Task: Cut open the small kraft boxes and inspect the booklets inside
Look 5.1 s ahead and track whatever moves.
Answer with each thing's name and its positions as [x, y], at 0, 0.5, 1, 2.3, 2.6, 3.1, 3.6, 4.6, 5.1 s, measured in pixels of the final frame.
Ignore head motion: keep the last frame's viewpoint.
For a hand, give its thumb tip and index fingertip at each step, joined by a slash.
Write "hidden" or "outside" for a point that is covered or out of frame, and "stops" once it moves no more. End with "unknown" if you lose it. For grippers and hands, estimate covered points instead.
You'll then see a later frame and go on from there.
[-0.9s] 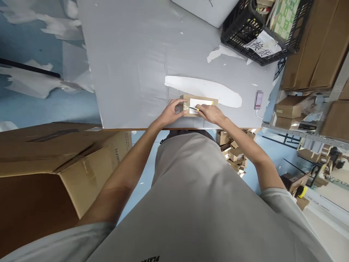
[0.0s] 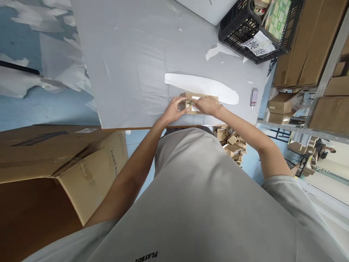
small kraft box with white label: [201, 104] [200, 103] [200, 104] [194, 103] [189, 104] [200, 105] [203, 106] stops
black and yellow utility knife: [201, 103] [202, 104] [210, 106] [212, 107] [211, 109] [218, 103] [220, 112] [201, 116] [202, 116]
left hand: [190, 110]/[189, 99] [188, 109]/[186, 99] [190, 109]/[185, 99] [180, 108]/[174, 99] [171, 110]/[165, 100] [184, 105]/[183, 101] [193, 103]/[193, 99] [197, 101]/[192, 98] [197, 100]/[192, 98]
right hand: [194, 105]/[193, 101] [196, 104]/[189, 100] [200, 108]/[199, 106] [212, 101]/[207, 103] [211, 101]/[205, 103] [217, 99]/[212, 97] [216, 112]/[215, 107] [198, 116]/[196, 117] [199, 116]/[197, 118]

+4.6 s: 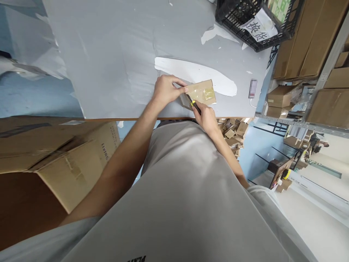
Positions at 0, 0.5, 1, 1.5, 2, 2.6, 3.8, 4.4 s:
black and yellow utility knife: [195, 106] [196, 105] [195, 109] [206, 110] [216, 99] [214, 101] [212, 100] [213, 110]
left hand: [191, 89]/[186, 86] [191, 89]/[186, 86] [188, 90]/[187, 88] [186, 92]/[186, 89] [188, 98]/[183, 88] [188, 102]/[183, 84] [212, 102]/[211, 97] [210, 103]/[208, 95]
right hand: [192, 105]/[190, 107] [193, 106]/[191, 108] [191, 109]/[191, 110] [204, 112]/[201, 113] [212, 98]/[211, 100] [210, 99]/[209, 101] [212, 100]/[208, 98] [212, 112]/[209, 111]

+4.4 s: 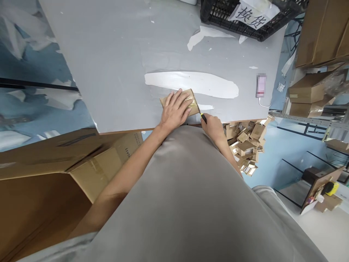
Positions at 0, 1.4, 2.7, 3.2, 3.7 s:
small kraft box with white label: [180, 103] [189, 103] stops
black and yellow utility knife: [203, 117] [213, 102] [192, 102] [196, 101] [226, 104]
left hand: [194, 112]/[194, 102] [177, 109]/[172, 96] [178, 111]/[176, 96] [177, 111]/[176, 97] [175, 108]/[172, 98]
right hand: [201, 120]/[200, 119] [205, 103]/[205, 100] [183, 103]/[181, 102] [184, 104]/[186, 103] [220, 103]/[214, 103]

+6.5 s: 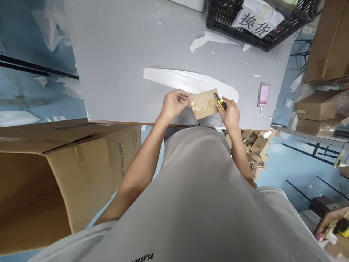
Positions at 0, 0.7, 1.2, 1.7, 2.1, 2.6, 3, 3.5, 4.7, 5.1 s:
black and yellow utility knife: [222, 103] [194, 113] [193, 115] [193, 115] [195, 117] [206, 121] [224, 110] [223, 114] [222, 122] [223, 123]
left hand: [191, 100]/[189, 97] [192, 100]/[189, 97] [194, 100]/[190, 98] [193, 102]/[191, 99] [193, 103]/[192, 100] [189, 102]/[189, 99] [210, 108]/[212, 108] [214, 110]/[215, 108] stops
right hand: [216, 101]/[220, 98] [196, 116]/[195, 111] [195, 118]/[196, 112] [194, 117]/[197, 114] [199, 121]/[198, 119] [206, 123]/[206, 121] [219, 109]/[219, 112] [219, 115]/[220, 106] [221, 124]/[219, 118] [220, 123]/[220, 117]

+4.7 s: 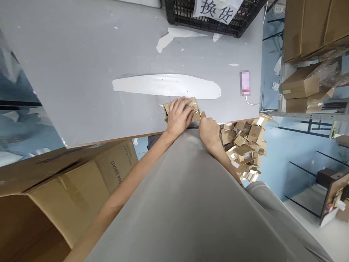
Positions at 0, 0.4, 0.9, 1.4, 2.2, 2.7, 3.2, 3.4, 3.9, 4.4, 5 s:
small kraft box with white label: [182, 111] [183, 111] [181, 110] [182, 109] [171, 114] [156, 117] [176, 105] [179, 103] [179, 105] [179, 106] [180, 109]
black and yellow utility knife: [203, 119] [205, 119] [202, 115] [206, 120] [212, 106] [212, 109] stops
left hand: [195, 111]/[197, 108] [194, 111]/[196, 108] [193, 111]/[196, 108] [193, 110]/[195, 107] [176, 116]/[169, 103] [128, 125]/[133, 119] [155, 107]/[159, 108] [157, 106]/[159, 106] [159, 106]/[159, 110] [160, 106]/[160, 112] [169, 119]/[159, 104]
right hand: [205, 121]/[203, 115] [204, 120]/[203, 114] [202, 116]/[202, 108] [203, 120]/[200, 117] [211, 109]/[214, 102] [174, 112]/[173, 111] [192, 106]/[190, 101] [198, 103]/[197, 102] [196, 100]/[197, 101] [194, 100]/[197, 109] [189, 97]/[193, 103]

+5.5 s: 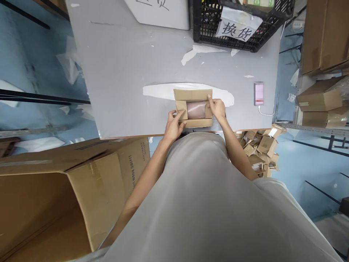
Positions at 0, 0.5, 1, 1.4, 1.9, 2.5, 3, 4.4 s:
small kraft box with white label: [195, 110] [195, 110] [194, 110] [195, 112] [200, 111] [202, 111] [201, 110] [199, 109]
small reddish booklet in plastic wrap: [196, 110] [196, 110] [196, 110] [196, 110] [204, 112] [204, 112] [203, 111] [204, 120]
left hand: [187, 122]/[184, 110] [188, 118]/[191, 114] [187, 118]/[189, 121] [174, 117]/[177, 116] [197, 116]/[196, 112] [199, 120]/[202, 116] [199, 119]/[200, 119] [207, 122]/[205, 123]
right hand: [205, 94]/[207, 107] [202, 112]/[204, 116] [200, 117]/[203, 119] [204, 119]/[205, 116] [216, 119]/[216, 118] [218, 119]/[217, 118] [217, 120]/[217, 117] [208, 123]/[202, 119]

